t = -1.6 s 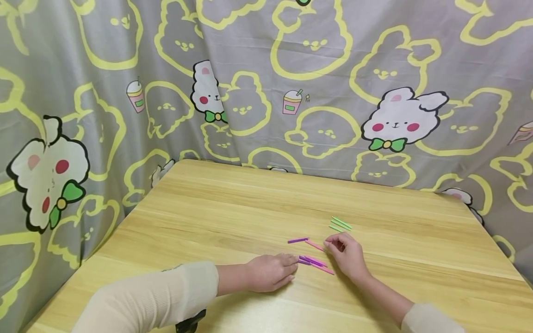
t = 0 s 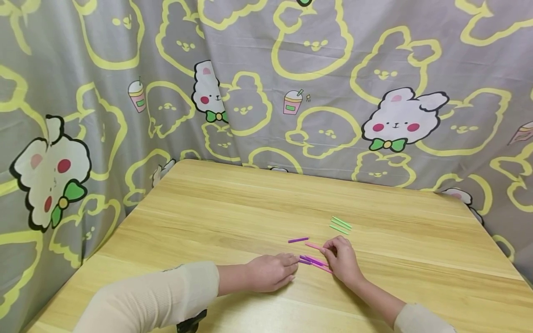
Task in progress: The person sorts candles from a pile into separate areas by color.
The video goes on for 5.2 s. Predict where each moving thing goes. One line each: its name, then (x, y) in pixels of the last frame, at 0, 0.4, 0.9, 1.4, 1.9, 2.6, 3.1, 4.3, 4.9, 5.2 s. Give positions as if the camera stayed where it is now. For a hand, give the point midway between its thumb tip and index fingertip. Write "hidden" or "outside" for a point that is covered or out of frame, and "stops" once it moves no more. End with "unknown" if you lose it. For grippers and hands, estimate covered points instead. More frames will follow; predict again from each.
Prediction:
pink candle: (315, 246) (314, 247) (315, 246) (315, 247) (315, 248) (316, 247) (316, 246) (314, 225) (309, 214) (307, 213)
right hand: (324, 252) (324, 251) (324, 253) (326, 254) (325, 253) (327, 255) (327, 254) (326, 230) (319, 218) (317, 216)

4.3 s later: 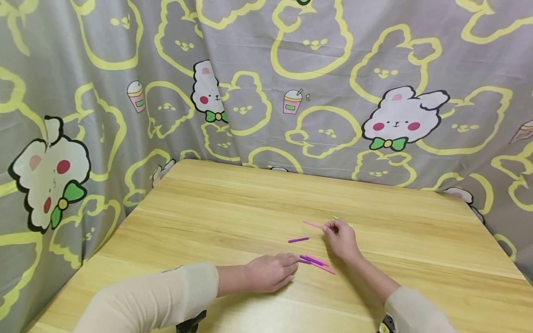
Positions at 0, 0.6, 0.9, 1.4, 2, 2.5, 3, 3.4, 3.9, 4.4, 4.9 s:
pink candle: (314, 225) (309, 214) (307, 212) stops
right hand: (326, 230) (319, 218) (317, 216) (314, 217) (312, 219) (314, 216) (321, 218) (324, 220) (324, 225) (327, 234) (329, 246)

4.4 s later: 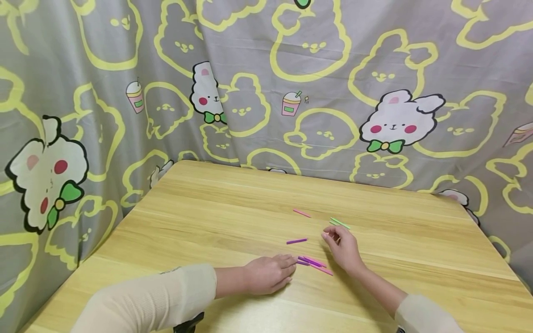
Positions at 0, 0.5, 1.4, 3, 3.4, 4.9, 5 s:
right hand: (325, 235) (327, 247) (327, 265) (326, 264) (326, 263) (328, 260) (328, 260)

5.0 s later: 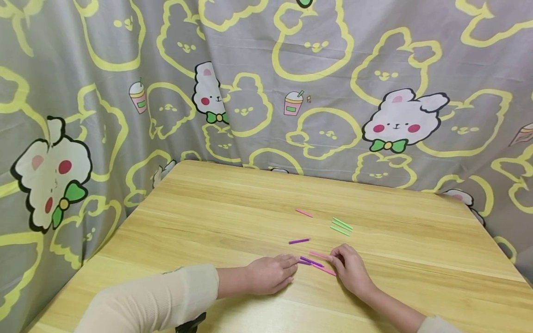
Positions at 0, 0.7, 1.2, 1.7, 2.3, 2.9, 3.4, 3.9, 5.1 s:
pink candle: (320, 254) (322, 240) (322, 231) (320, 225) (316, 216) (313, 213) (304, 216) stops
right hand: (330, 260) (334, 246) (333, 238) (331, 231) (326, 221) (321, 217) (314, 219) stops

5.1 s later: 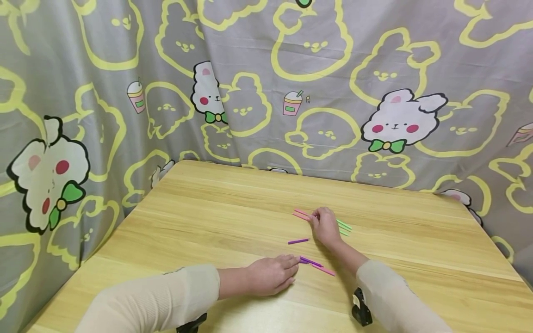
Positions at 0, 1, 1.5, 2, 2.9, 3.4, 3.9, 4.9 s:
right hand: (312, 218) (317, 221) (313, 230) (316, 238) (321, 249) (324, 254) (326, 264) (332, 276)

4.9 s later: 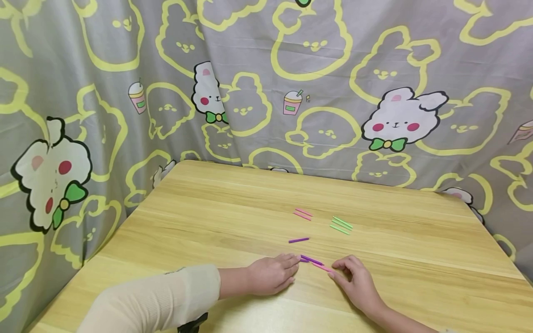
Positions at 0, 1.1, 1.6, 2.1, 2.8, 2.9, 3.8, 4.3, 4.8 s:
pink candle: (323, 268) (323, 269) (322, 269) (323, 269) (324, 255) (322, 253) (316, 239) (307, 228) (302, 220)
right hand: (333, 274) (334, 276) (334, 276) (335, 275) (335, 263) (334, 261) (325, 243) (316, 233) (311, 226)

